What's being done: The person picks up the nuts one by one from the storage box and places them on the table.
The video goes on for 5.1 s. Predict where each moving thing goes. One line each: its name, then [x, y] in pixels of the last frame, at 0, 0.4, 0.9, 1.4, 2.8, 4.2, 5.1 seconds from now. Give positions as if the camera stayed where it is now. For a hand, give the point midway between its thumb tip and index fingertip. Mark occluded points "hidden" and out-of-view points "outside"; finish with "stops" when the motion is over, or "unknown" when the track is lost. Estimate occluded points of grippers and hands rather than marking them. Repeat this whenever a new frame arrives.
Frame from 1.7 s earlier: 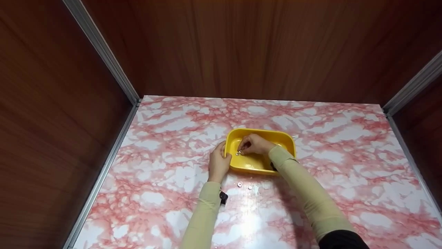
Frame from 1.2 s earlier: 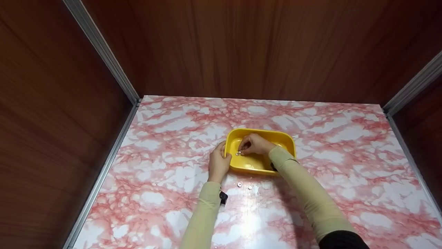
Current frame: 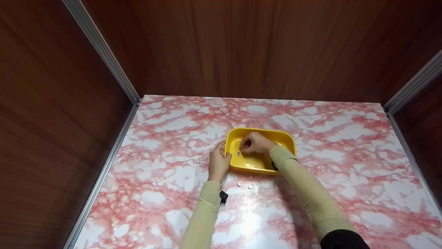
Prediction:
small metal nut: [241, 150] [242, 148] [243, 146] [245, 145] [247, 144] [253, 154] [255, 163]
right hand: [245, 148] [246, 147] [247, 145] [248, 144] [251, 143] [257, 154] [259, 162]

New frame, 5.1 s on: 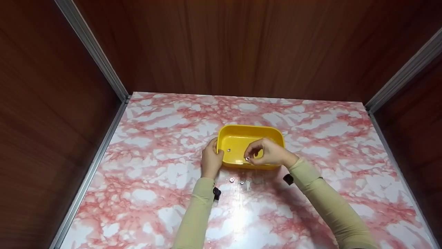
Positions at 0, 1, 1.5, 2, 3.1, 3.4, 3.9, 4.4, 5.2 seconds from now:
small metal nut: [247, 158] [249, 173] [250, 179] [252, 182] stops
right hand: [251, 158] [254, 173] [255, 178] [256, 182] stops

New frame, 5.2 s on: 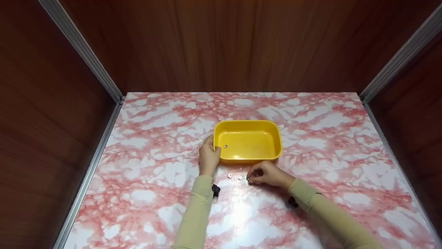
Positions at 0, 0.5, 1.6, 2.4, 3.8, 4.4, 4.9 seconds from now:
right hand: [252, 178] [251, 177] [252, 175] [256, 175] [260, 169] [255, 166] [254, 158]

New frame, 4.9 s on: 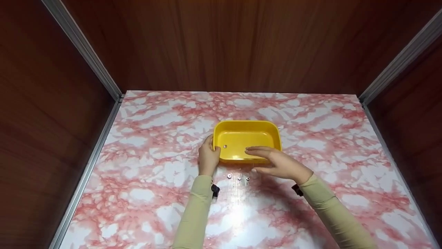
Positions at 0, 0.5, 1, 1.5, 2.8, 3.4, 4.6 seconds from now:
right hand: [253, 159] [250, 153] [248, 149] [245, 144] [240, 133] [239, 132] [237, 128]

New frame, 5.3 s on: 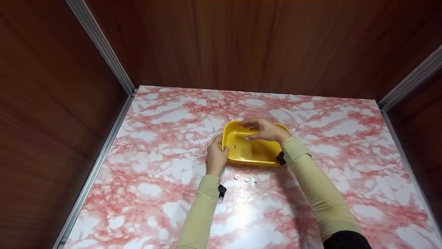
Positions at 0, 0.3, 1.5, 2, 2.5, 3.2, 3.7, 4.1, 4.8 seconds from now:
right hand: [247, 129] [244, 129] [241, 131] [241, 133] [241, 137] [240, 141] [240, 143] stops

